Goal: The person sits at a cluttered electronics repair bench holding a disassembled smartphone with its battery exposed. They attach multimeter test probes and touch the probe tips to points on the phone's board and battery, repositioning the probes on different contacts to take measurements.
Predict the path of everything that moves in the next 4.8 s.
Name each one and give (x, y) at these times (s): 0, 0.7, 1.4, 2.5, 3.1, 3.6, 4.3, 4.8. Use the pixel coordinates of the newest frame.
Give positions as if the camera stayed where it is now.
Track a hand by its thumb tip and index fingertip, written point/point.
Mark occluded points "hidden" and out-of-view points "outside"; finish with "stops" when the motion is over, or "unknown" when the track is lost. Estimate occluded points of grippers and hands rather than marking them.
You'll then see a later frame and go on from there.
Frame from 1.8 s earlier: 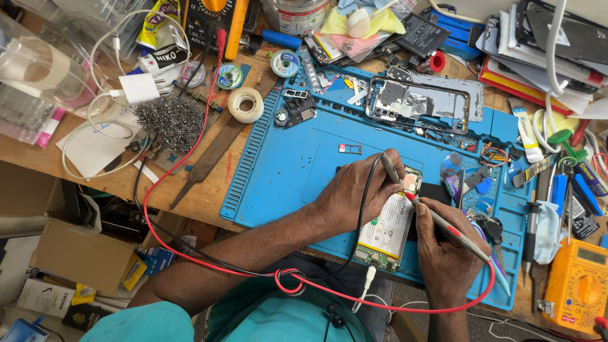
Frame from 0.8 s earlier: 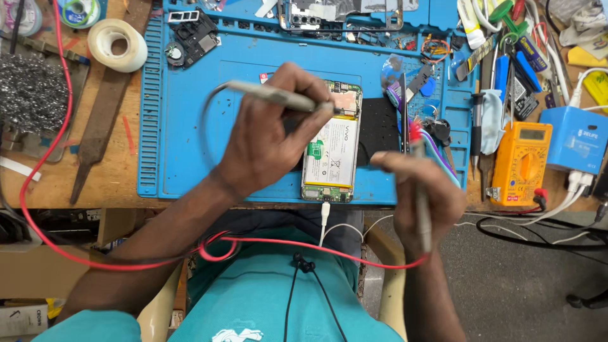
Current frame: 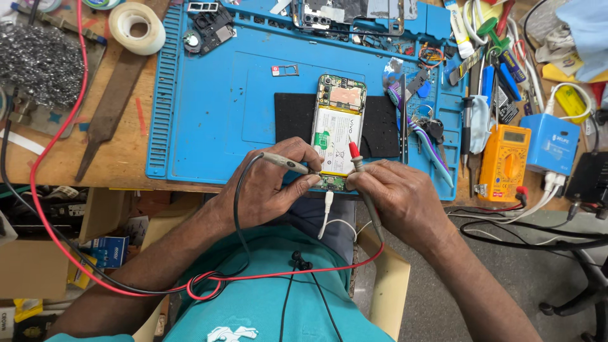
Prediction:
grey multimeter probe with black lead: (287, 163) (303, 181) (318, 183) (319, 183) (320, 185) (326, 186) (327, 185) (319, 185)
grey multimeter probe with red tip and lead: (366, 188) (379, 170) (402, 232) (392, 228) (393, 229) (394, 231) (394, 231) (401, 229)
left hand: (317, 181)/(313, 167) (333, 196)/(332, 183) (343, 189)/(340, 179) (342, 188)/(339, 180) (342, 189)/(342, 180) (342, 192)/(336, 182) (342, 194)/(338, 181) (342, 189)/(340, 180)
right hand: (362, 194)/(354, 182) (357, 180)/(365, 169) (386, 227)/(385, 190) (362, 203)/(371, 190) (366, 204)/(373, 191) (365, 205)/(370, 191) (363, 204)/(370, 190) (382, 201)/(388, 186)

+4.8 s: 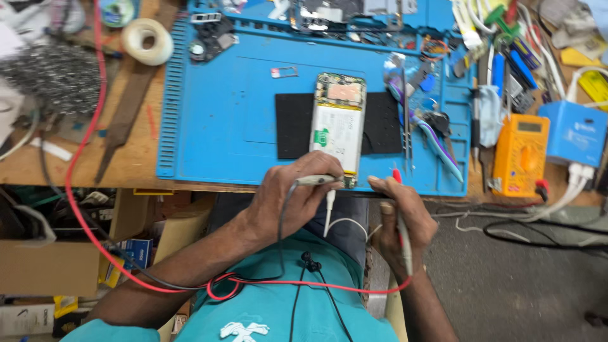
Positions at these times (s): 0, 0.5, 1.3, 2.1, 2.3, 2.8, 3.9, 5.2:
grey multimeter probe with black lead: (315, 180) (316, 179) (312, 175) (306, 168) (305, 168) (302, 164) (312, 117) (306, 117)
grey multimeter probe with red tip and lead: (402, 223) (375, 213) (378, 211) (370, 218) (359, 221) (358, 221) (390, 101) (351, 117)
left hand: (339, 183)/(335, 174) (341, 182)/(335, 173) (340, 182)/(335, 172) (335, 179)/(331, 166) (334, 178)/(329, 165) (331, 172)/(326, 161) (336, 143)/(331, 130) (331, 140)/(325, 129)
right hand: (382, 195)/(387, 179) (359, 193)/(359, 181) (363, 189)/(361, 178) (358, 199)/(351, 186) (352, 208)/(345, 186) (353, 212)/(344, 183) (356, 93)/(375, 72) (359, 106)/(346, 87)

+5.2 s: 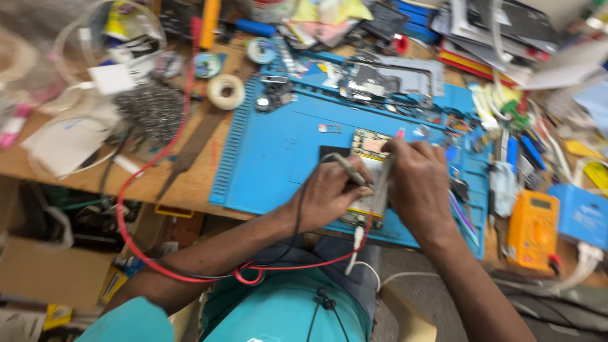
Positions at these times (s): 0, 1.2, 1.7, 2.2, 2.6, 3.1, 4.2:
grey multimeter probe with black lead: (351, 170) (362, 136) (365, 139) stops
grey multimeter probe with red tip and lead: (387, 175) (392, 198) (393, 196) (404, 198) (423, 199) (417, 199) (414, 202)
left hand: (370, 192)/(366, 182) (384, 159)/(374, 147) stops
right hand: (394, 166)/(386, 150) (393, 194)/(391, 177) (393, 193)/(391, 176) (389, 189)/(399, 171) (402, 181)/(411, 169) (397, 179)/(405, 169) (396, 181)/(404, 170)

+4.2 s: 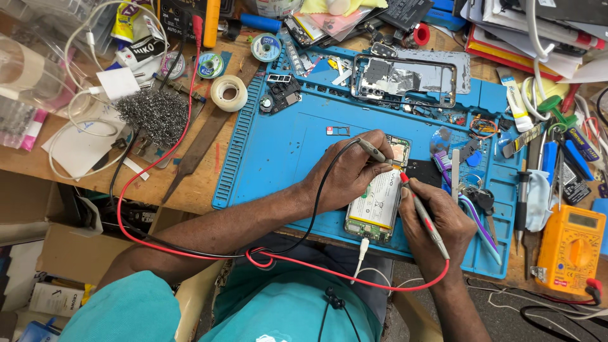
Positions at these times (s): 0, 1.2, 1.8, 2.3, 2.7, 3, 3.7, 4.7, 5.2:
grey multimeter probe with black lead: (372, 151) (362, 148) (346, 139) (319, 117) (312, 114) (303, 110) (292, 110) (279, 124) (280, 124)
grey multimeter probe with red tip and lead: (425, 217) (427, 212) (405, 201) (404, 200) (372, 212) (459, 241) (387, 231) (391, 201) (396, 195)
opened smartphone with exposed battery: (378, 188) (378, 188) (378, 188) (378, 188) (376, 183) (417, 187) (385, 187) stops
left hand: (392, 168)/(383, 157) (386, 165)/(381, 155) (376, 154)/(368, 143) (364, 132)/(355, 126) (359, 128)/(352, 122) (350, 123)/(340, 118) (340, 122)/(332, 117) (321, 133)/(316, 126) (321, 135)/(316, 128)
right hand: (405, 192)/(415, 181) (408, 192)/(413, 178) (386, 192)/(397, 167) (387, 190)/(397, 166) (340, 218)/(376, 180) (428, 226)/(435, 186) (361, 223)/(380, 200) (384, 186)/(387, 174) (396, 183)/(394, 168)

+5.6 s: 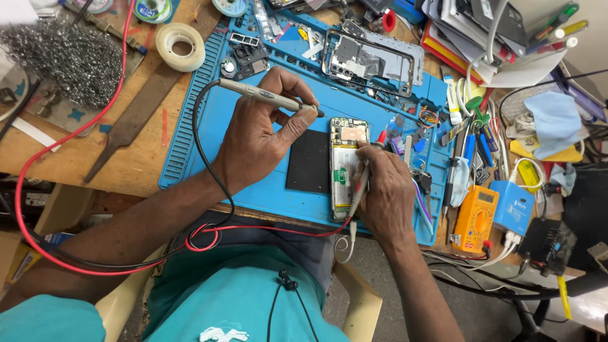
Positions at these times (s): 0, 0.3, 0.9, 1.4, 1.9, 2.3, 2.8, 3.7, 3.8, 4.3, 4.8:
grey multimeter probe with black lead: (269, 97) (270, 97) (328, 122) (348, 133) (351, 134) (353, 136) (354, 138) (359, 138) (360, 138) (369, 122) (357, 112)
grey multimeter probe with red tip and lead: (365, 177) (389, 194) (422, 208) (399, 190) (397, 188) (397, 187) (397, 188) (396, 189) (398, 188) (410, 176) (430, 159)
left hand: (315, 113)/(307, 105) (315, 112)/(306, 106) (357, 149)/(356, 139) (367, 150)/(365, 138) (369, 148)/(366, 138) (368, 149)/(367, 140) (369, 149)/(367, 142) (369, 151)/(366, 139) (370, 150)/(365, 139) (370, 141)/(369, 128) (372, 139)/(365, 132)
right hand: (361, 169)/(364, 153) (372, 178)/(387, 164) (414, 182)/(409, 164) (378, 167)/(386, 158) (375, 166)/(384, 155) (375, 166)/(383, 155) (375, 166)/(384, 156) (373, 165)/(383, 155) (375, 164)/(382, 154) (381, 159)/(386, 148) (399, 147)/(393, 150)

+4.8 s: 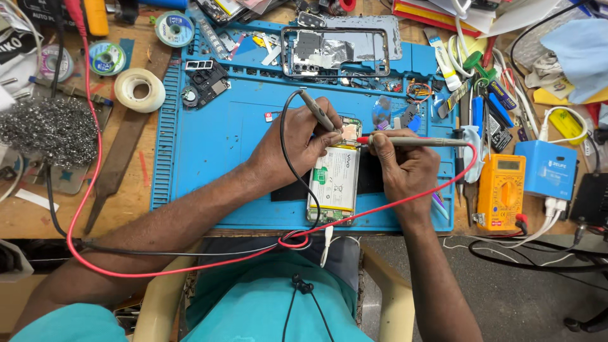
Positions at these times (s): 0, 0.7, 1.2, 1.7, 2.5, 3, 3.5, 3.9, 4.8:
grey multimeter probe with black lead: (318, 111) (319, 114) (319, 114) (319, 115) (324, 117) (324, 117) (284, 90) (282, 92) (297, 110)
grey multimeter probe with red tip and lead: (416, 142) (405, 138) (405, 138) (405, 139) (403, 139) (402, 140) (422, 178) (365, 175) (359, 180)
left hand: (341, 136)/(333, 129) (340, 136)/(331, 128) (341, 137)/(332, 129) (340, 137)/(332, 130) (340, 138)/(331, 127) (338, 139)/(331, 127) (323, 106)/(319, 102) (324, 104)/(321, 101) (311, 128)/(315, 125)
right hand: (378, 136)/(375, 140) (367, 135)/(368, 136) (368, 134)/(369, 137) (369, 135)/(369, 138) (363, 136)/(366, 135) (362, 135)/(365, 139) (397, 147)/(398, 130) (352, 161)/(349, 142) (352, 172)/(347, 148)

